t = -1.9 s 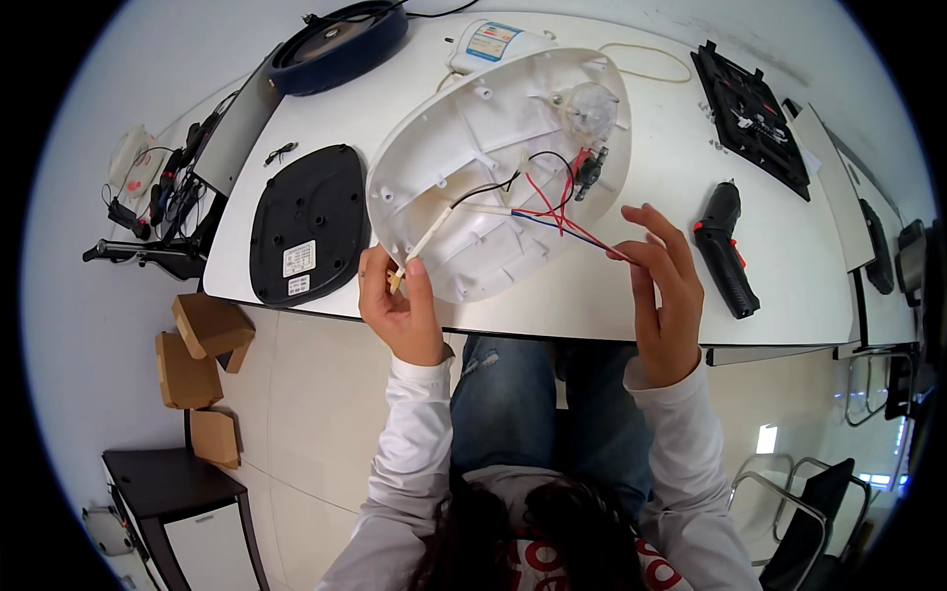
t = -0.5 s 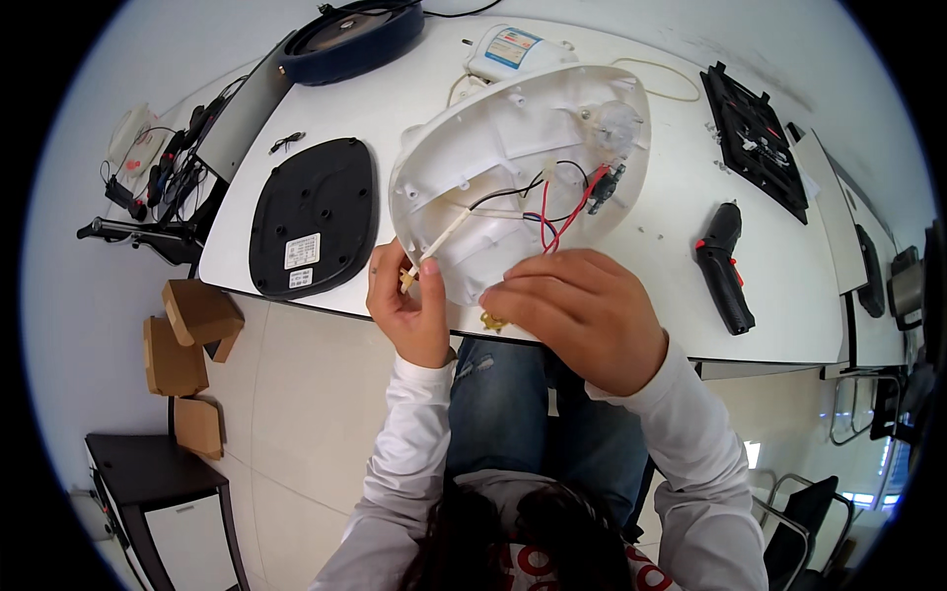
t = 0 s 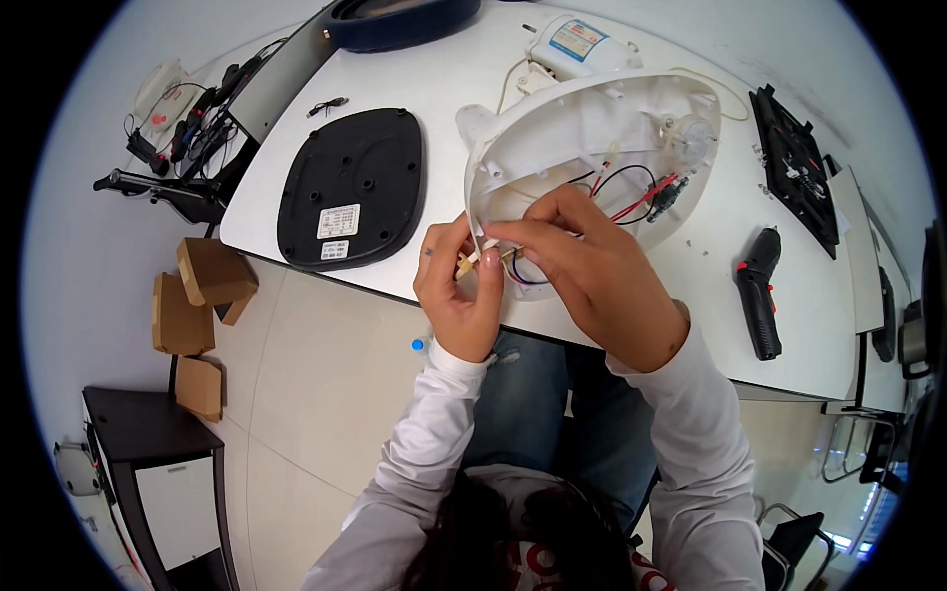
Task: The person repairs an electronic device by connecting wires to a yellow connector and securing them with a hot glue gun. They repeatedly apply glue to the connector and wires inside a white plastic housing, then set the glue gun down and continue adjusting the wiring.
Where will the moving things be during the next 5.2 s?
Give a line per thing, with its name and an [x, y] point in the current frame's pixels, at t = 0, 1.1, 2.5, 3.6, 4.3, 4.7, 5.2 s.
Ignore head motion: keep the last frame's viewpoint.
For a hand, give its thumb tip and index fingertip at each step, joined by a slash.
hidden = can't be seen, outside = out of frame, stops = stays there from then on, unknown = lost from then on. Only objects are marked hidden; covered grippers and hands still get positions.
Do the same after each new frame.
white plastic housing: [589, 170] [580, 176] [582, 176] [580, 183] [590, 188] [594, 187] [603, 187]
yellow connector with colored wires: [507, 254] [587, 319] [656, 305] [664, 335] [674, 362] hidden hidden
white-sleeved cable with brass end: [479, 253] [486, 224] [477, 226] [481, 234] [489, 239] [499, 232] [512, 233]
left hand: [491, 253]/[476, 215] [482, 248]/[465, 222] [468, 247]/[457, 221] [473, 248]/[451, 212] [481, 252]/[466, 225] [489, 252]/[468, 215] [484, 253]/[474, 207]
right hand: [533, 260]/[519, 238] [616, 319]/[614, 307] [669, 190]/[683, 125] [629, 263]/[617, 267] [673, 303]/[658, 275] [656, 240]/[661, 197] [606, 273]/[617, 253]

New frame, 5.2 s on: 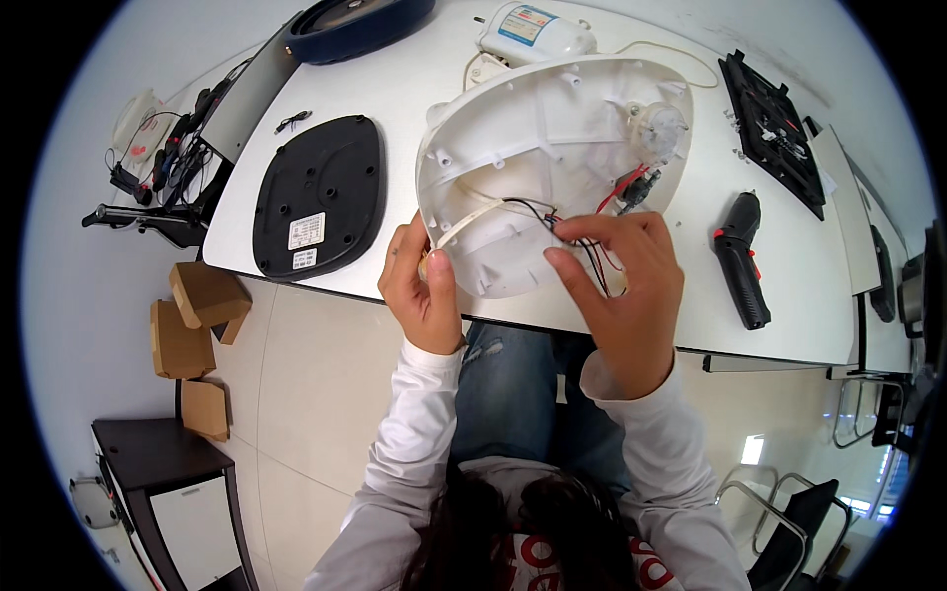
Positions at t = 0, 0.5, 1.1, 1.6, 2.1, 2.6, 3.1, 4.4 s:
yellow connector with colored wires: hidden hidden hidden hidden [632, 268] [632, 268] [632, 268] [553, 280]
white-sleeved cable with brass end: [465, 225] [448, 238] [445, 237] [441, 242] [430, 251] [455, 232] [459, 226] [470, 222]
left hand: [437, 247]/[427, 204] [440, 245]/[428, 205] [407, 258]/[405, 228] [435, 263]/[417, 240] [430, 256]/[411, 209] [440, 230]/[430, 190] [447, 239]/[429, 211] [462, 234]/[436, 209]
right hand: [561, 253]/[569, 232] [535, 269]/[530, 256] [551, 216]/[552, 204] [534, 242]/[518, 203] [478, 241]/[487, 228] [515, 215]/[505, 200] [512, 224]/[506, 202] [541, 288]/[559, 245]

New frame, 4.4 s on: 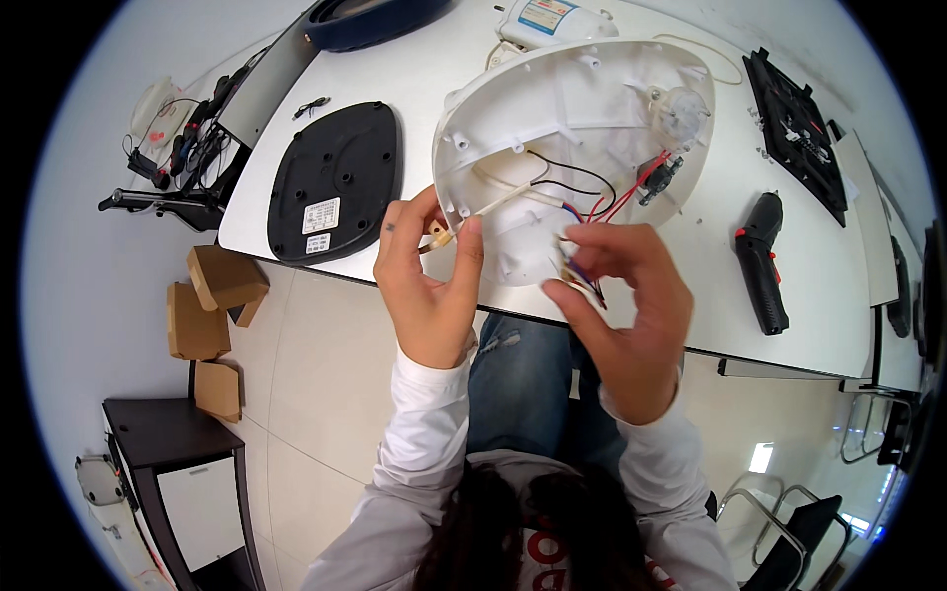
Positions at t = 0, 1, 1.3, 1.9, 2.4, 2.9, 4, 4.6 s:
yellow connector with colored wires: [568, 272] [492, 215] [495, 217] [498, 221] [498, 227] [502, 242] stops
white-sleeved cable with brass end: [485, 210] [464, 231] [466, 234] [470, 232] [483, 223] [484, 217] stops
left hand: [477, 222]/[451, 195] [469, 242]/[454, 198] [467, 253]/[461, 192] [466, 245]/[456, 180] [479, 239]/[457, 184] [488, 234]/[457, 196] stops
right hand: [555, 280]/[575, 236] [500, 252]/[506, 232] [501, 253]/[509, 239] [508, 268]/[507, 249] [510, 277]/[501, 258] [531, 284]/[517, 269] [594, 208]/[600, 206] [539, 259]/[539, 238]

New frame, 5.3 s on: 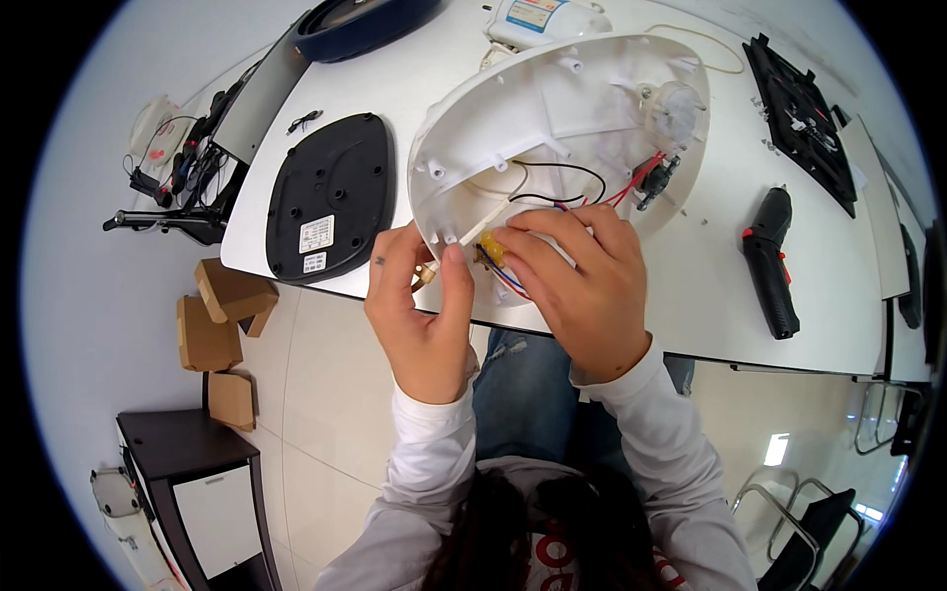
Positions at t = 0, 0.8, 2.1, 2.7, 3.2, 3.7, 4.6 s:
white-sleeved cable with brass end: [476, 229] [471, 232] [482, 224] [486, 218] [452, 261] [452, 261] [473, 238]
left hand: [455, 250]/[440, 225] [456, 252]/[442, 225] [481, 267]/[449, 221] [468, 257]/[455, 240] [471, 258]/[442, 219] [472, 262]/[443, 218] [462, 267]/[447, 218]
right hand: [525, 266]/[513, 237] [503, 266]/[500, 230] [490, 259]/[503, 239] [497, 259]/[501, 235] [498, 261]/[494, 217] [501, 260]/[484, 218] [517, 266]/[492, 235]

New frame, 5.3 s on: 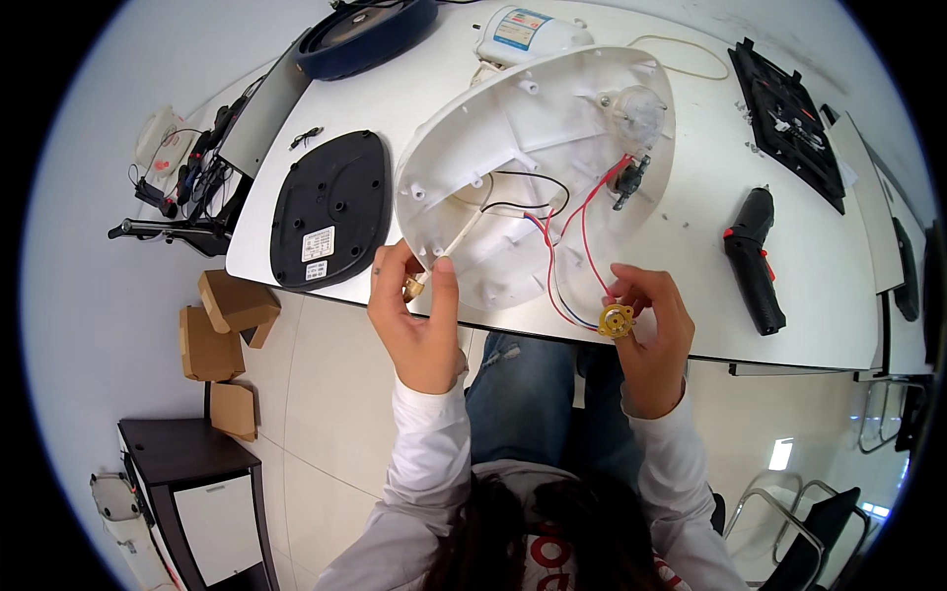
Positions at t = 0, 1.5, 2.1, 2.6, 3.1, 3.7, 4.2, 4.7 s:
yellow connector with colored wires: [616, 319] [506, 294] [500, 277] [496, 279] [504, 285] [500, 286] [494, 273] [503, 276]
left hand: [447, 265]/[432, 244] [441, 263]/[435, 260] stops
right hand: [610, 306]/[613, 274] [515, 308]/[527, 277] [510, 280]/[518, 260] [508, 277]/[512, 263] [504, 300]/[509, 269] [503, 305]/[506, 268] [498, 301]/[506, 258] [517, 271]/[523, 257]

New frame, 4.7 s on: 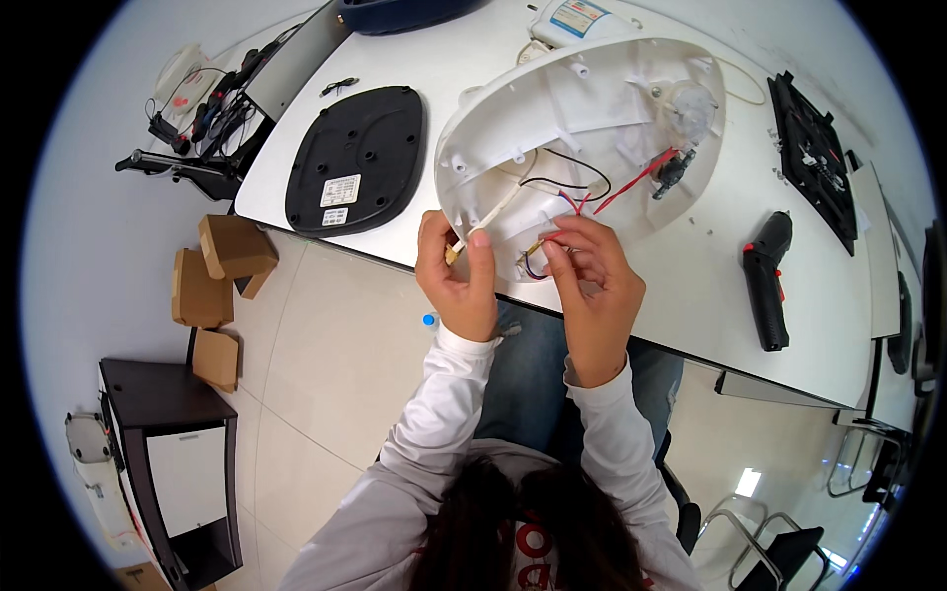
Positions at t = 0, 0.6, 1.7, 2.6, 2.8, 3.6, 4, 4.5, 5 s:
white plastic housing: [579, 155] [587, 151] [597, 129] [594, 126] [590, 123] [572, 121] stops
yellow connector with colored wires: [533, 248] [553, 220] [575, 194] [572, 188] [573, 185] [549, 182] [558, 184] stops
white-sleeved cable with brass end: [494, 211] [504, 200] [522, 176] stops
small metal screw: [710, 232] [710, 232] [710, 232] [710, 232] [710, 232] [703, 228] [567, 197] [561, 194] [558, 195]
left hand: [479, 229]/[469, 223] [489, 219]/[469, 198] [573, 204]/[469, 129] [581, 197]/[493, 139] [575, 196]/[489, 137] [544, 192]/[457, 136] [554, 190]/[471, 137] [548, 200]/[472, 138] [547, 205]/[470, 141]
right hand: [548, 246]/[556, 233] [569, 225]/[573, 225] [588, 197]/[591, 201] [582, 195]/[597, 198] [589, 209]/[603, 203] [703, 233]/[705, 231] [573, 206]/[579, 200] [566, 200]/[575, 195] [563, 202]/[571, 200]

